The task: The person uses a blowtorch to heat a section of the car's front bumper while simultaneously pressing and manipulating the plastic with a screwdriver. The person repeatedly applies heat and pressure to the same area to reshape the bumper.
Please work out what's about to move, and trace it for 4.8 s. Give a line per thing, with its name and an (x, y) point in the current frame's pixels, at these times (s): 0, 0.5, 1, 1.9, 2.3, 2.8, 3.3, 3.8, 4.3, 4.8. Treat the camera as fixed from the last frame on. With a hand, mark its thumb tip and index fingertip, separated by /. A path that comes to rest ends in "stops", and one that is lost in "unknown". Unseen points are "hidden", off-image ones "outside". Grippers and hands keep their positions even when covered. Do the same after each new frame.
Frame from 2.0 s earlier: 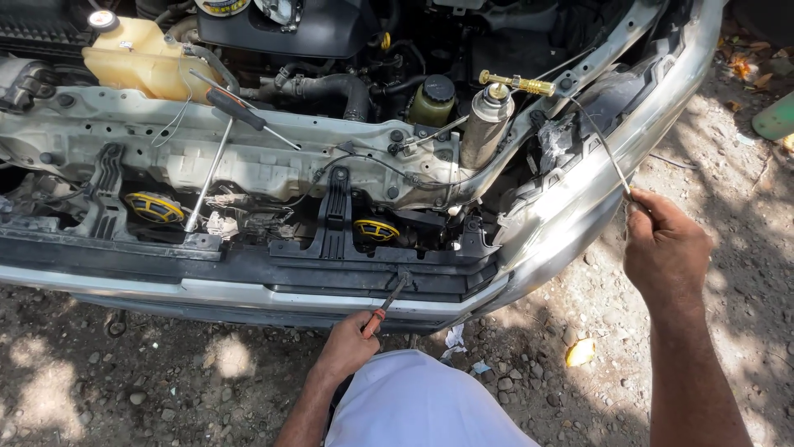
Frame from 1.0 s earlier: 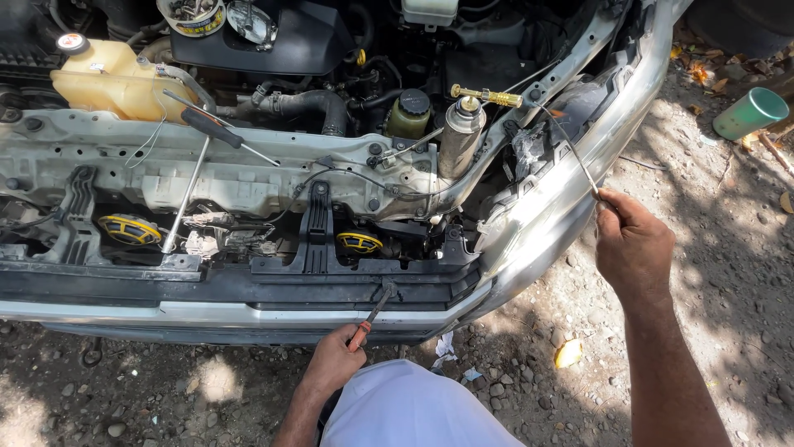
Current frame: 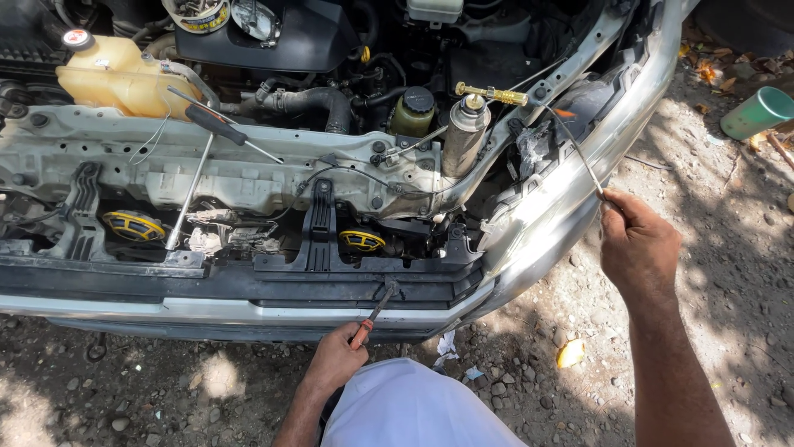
long thin metal rod tool: (582, 155) (580, 155) (581, 154) (593, 159) (596, 173) (432, 288) (426, 297) stops
right hand: (606, 208)/(602, 194) (605, 207)/(602, 194) (606, 207)/(604, 193) (618, 212)/(620, 196) (619, 216)/(615, 203) (471, 308)/(464, 301) (460, 315)/(455, 308) stops

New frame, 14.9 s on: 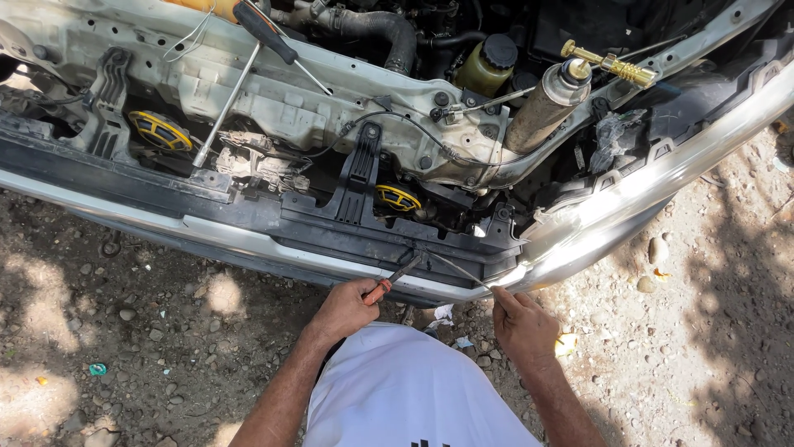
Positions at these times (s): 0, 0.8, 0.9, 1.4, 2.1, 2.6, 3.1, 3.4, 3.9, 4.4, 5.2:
orange-handled screwdriver: (391, 279) (390, 279) (390, 278) (391, 277) (388, 281) (377, 277) (370, 274) (369, 274) (368, 277) (367, 274) (375, 280)
long thin metal rod tool: (465, 272) (471, 275) (471, 273) (541, 251) (691, 203) (684, 210) (735, 220) (762, 221) (793, 229) (789, 226) (783, 222)
left hand: (373, 310)/(379, 300) (372, 310)/(379, 297) (373, 309)/(378, 299) (374, 304)/(373, 302) (371, 312)/(371, 305) (361, 304)/(362, 300) (355, 300)/(356, 295) (354, 301)/(355, 294) (353, 305)/(354, 299) (351, 303)/(352, 296) (359, 310)/(358, 304)
right hand: (496, 300)/(494, 288) (502, 301)/(500, 289) (503, 301)/(501, 290) (637, 304)/(637, 279) (693, 253)/(687, 241) (691, 259)/(679, 249) (738, 271)/(741, 258) (767, 278)/(776, 266) outside outside outside

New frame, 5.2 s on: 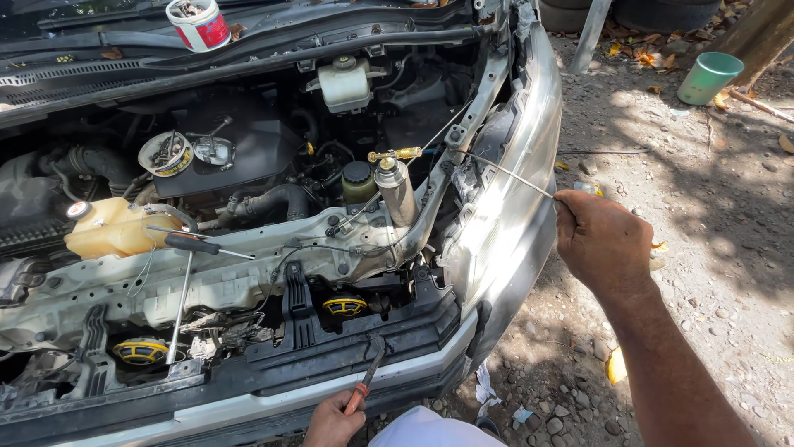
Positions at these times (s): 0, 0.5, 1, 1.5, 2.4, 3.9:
long thin metal rod tool: (514, 175) (511, 178) (512, 178) (510, 178) (507, 178) (492, 164)
right hand: (556, 205)/(555, 197) (554, 208)/(553, 199) (555, 209)/(553, 202) (555, 212)/(551, 203) (552, 209)/(547, 201) (535, 190)/(536, 188)

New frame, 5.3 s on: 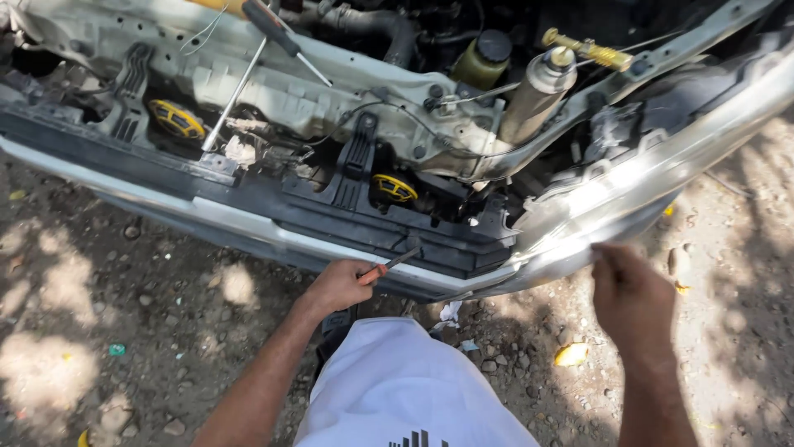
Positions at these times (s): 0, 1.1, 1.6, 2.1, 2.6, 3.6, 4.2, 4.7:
right hand: (599, 259)/(597, 250) (482, 291)/(482, 289) (483, 290)/(487, 292) (484, 291)/(488, 293) (486, 291)/(490, 294) stops

